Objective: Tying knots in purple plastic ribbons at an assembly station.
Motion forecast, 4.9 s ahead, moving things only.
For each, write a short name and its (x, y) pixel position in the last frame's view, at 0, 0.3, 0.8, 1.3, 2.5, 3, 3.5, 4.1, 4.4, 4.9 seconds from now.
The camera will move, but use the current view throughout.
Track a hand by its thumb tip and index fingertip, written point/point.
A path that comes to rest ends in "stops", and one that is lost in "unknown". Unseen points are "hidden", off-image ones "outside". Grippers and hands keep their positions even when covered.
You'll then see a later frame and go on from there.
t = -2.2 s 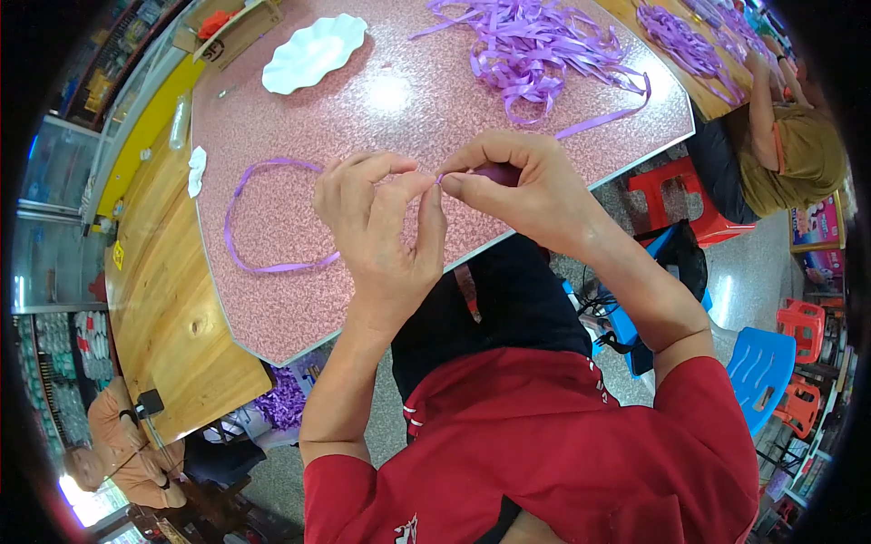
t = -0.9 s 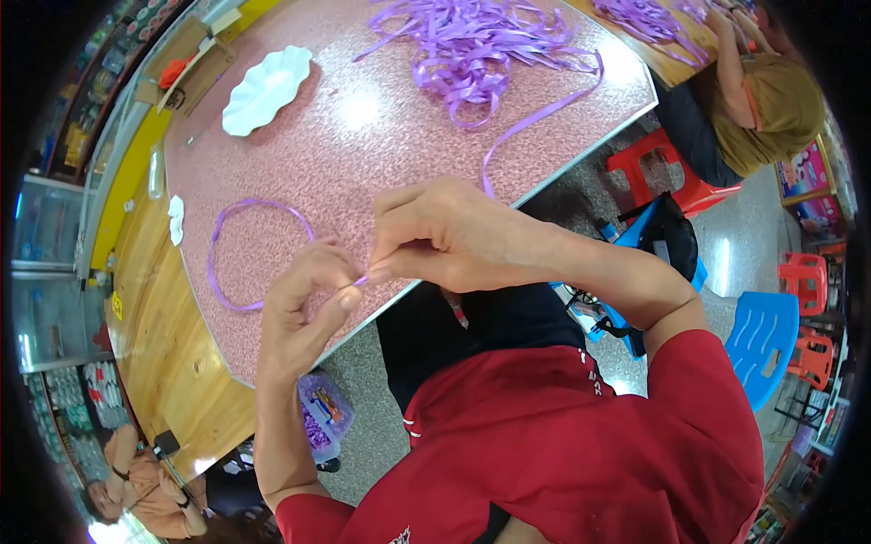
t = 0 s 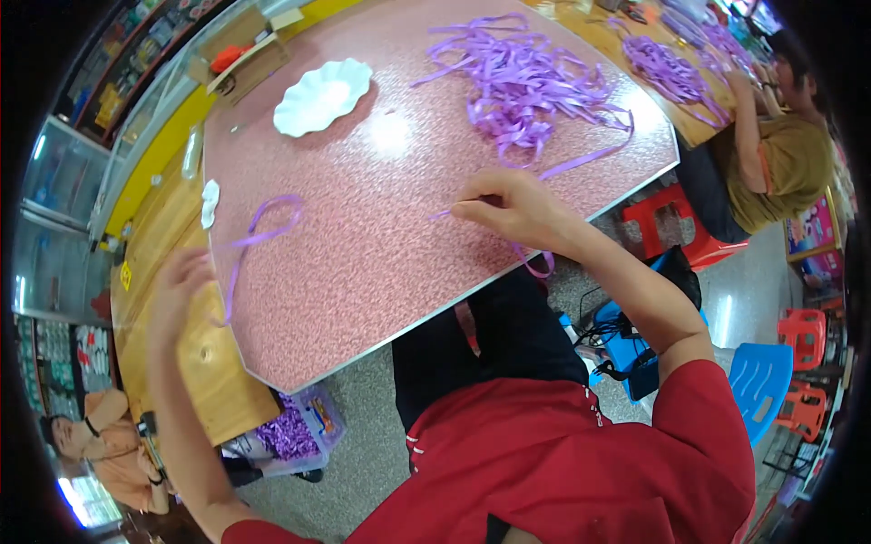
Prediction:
purple ribbon loop: (259, 234) (78, 313) (122, 331) (122, 331) (122, 331) hidden hidden hidden hidden hidden
purple ribbon strand: (547, 265) (518, 238) (517, 206) (517, 206) (517, 206) (517, 206) (511, 203) (523, 193) (512, 207) (422, 173)
small bundle of purple ribbons: (668, 71) (668, 71) (668, 71) (647, 58) (173, 386) (145, 361) (147, 373) stops
left hand: (198, 270)/(199, 258) (93, 297)/(94, 291) (149, 341)/(134, 335) (146, 276)/(136, 267) (203, 338)/(211, 318) (132, 319)/(123, 317) (463, 253)/(485, 232) (442, 238)/(439, 207) (393, 286)/(398, 291) (179, 277)/(186, 290)
right hand: (457, 212)/(462, 208) (453, 172)/(448, 148) (634, 79)/(654, 40) (652, 73)/(658, 68) (359, 233)/(321, 217) (514, 112)/(506, 109) (537, 255)/(529, 236) (458, 264)/(449, 240) (448, 277)/(446, 261) (615, 142)/(614, 139)

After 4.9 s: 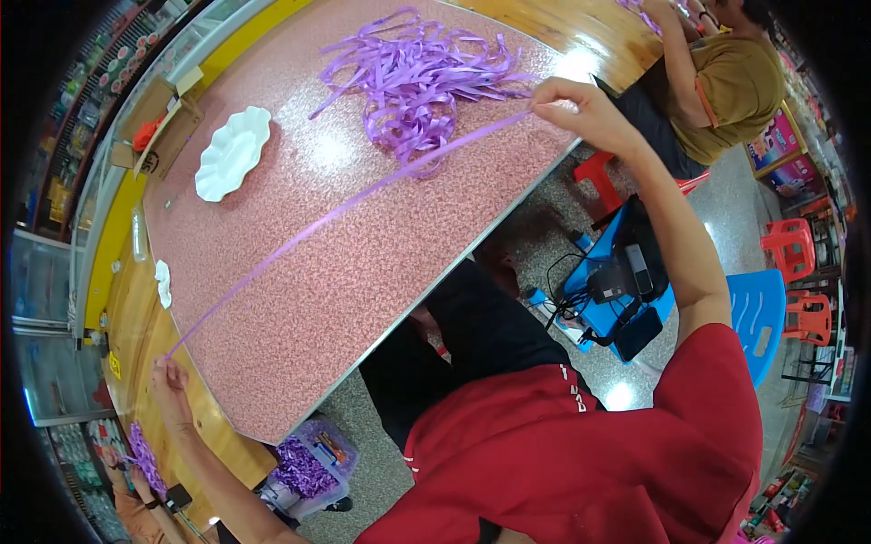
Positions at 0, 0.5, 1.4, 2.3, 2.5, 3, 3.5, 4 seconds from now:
purple ribbon strand: (347, 204) (344, 207) (395, 180) (386, 270) (384, 270) (383, 270) (390, 268) (380, 271)
left hand: (162, 355)/(171, 365) (166, 313)/(158, 293) (201, 271)/(213, 252) (345, 258)/(350, 254) (330, 263)/(329, 250) (344, 266)/(340, 249) (352, 268)/(347, 261) (346, 267)/(340, 255)
right hand: (534, 117)/(533, 114) (526, 110)/(513, 104) (637, 123)/(628, 107) (350, 252)/(334, 238) (359, 244)/(339, 234) (370, 249)/(349, 239) (367, 255)/(351, 239) (363, 254)/(350, 234)

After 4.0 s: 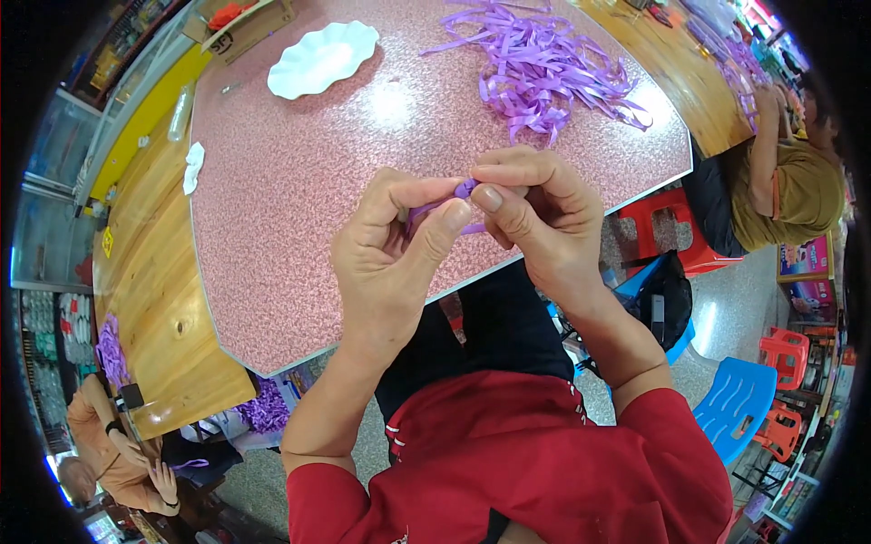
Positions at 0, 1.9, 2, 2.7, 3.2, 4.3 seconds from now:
purple ribbon strand: (471, 227) (446, 229) (446, 229) (458, 207) (457, 222) (461, 207)
left hand: (459, 207)/(457, 193) (438, 198)/(432, 188) (438, 198)/(432, 188) (449, 205)/(441, 199) (451, 204)/(453, 211) (461, 210)/(453, 196)
right hand: (482, 202)/(481, 176) (467, 188)/(452, 166) (468, 191)/(453, 169) (468, 219)/(455, 192) (480, 224)/(480, 203) (485, 221)/(476, 196)

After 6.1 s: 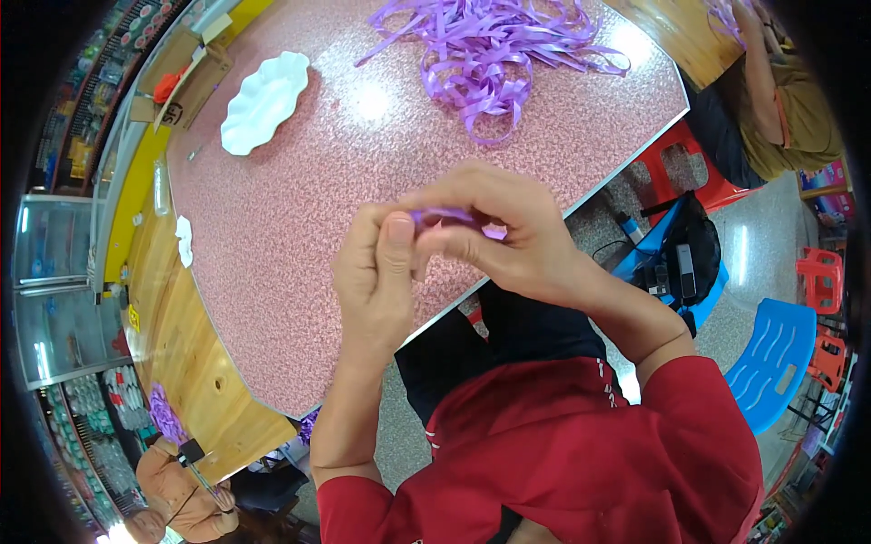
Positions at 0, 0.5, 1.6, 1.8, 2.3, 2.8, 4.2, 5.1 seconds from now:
purple ribbon strand: (442, 215) (354, 224) (391, 216) stops
large tangled pile of purple ribbons: (487, 48) (487, 48) (475, 30) (462, 34) (477, 18) (482, 24) (485, 45) (485, 45)
purple ribbon strand: hidden hidden (544, 86) (564, 110) outside outside (411, 128) (380, 215)
left hand: (403, 218)/(421, 226) (289, 257)/(265, 235) (344, 147)/(360, 147) (350, 132)/(357, 130) outside (271, 33)/(278, 29) (316, 192)/(323, 194) (365, 223)/(362, 224)
right hand: (442, 241)/(423, 211) (506, 102)/(497, 91) (549, 14)/(547, 23) outside unknown

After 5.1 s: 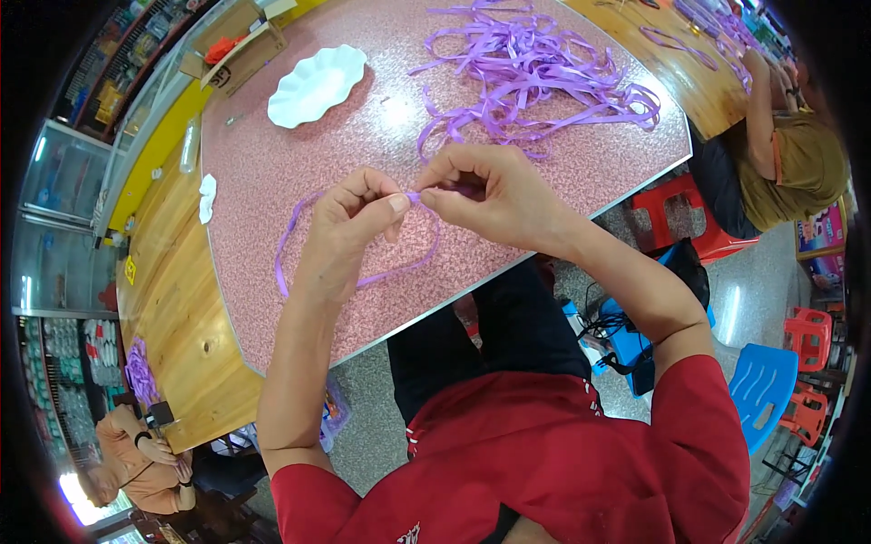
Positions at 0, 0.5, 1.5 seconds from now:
left hand: (402, 200)/(398, 202) (422, 215)/(415, 184) (401, 212)/(400, 211)
right hand: (430, 203)/(424, 192) (431, 194)/(432, 193) (446, 198)/(445, 182)

